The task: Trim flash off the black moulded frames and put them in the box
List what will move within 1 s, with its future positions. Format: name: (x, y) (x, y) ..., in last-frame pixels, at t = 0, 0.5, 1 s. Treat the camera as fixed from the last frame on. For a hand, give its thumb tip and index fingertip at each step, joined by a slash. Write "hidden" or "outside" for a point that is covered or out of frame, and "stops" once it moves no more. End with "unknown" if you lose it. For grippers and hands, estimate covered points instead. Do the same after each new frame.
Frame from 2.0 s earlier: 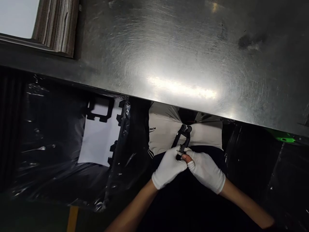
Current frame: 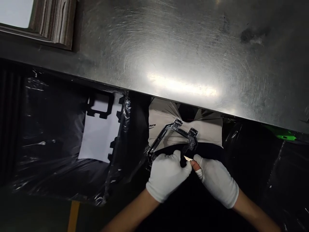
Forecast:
black moulded plastic frame: (172, 143) (172, 144) (176, 116)
small trimming knife: (190, 160) (194, 157) (270, 135)
left hand: (138, 163)/(130, 166) (139, 158)/(129, 164) (101, 115)/(110, 164)
right hand: (142, 167)/(148, 173) (146, 161)/(150, 171) (203, 137)/(196, 144)

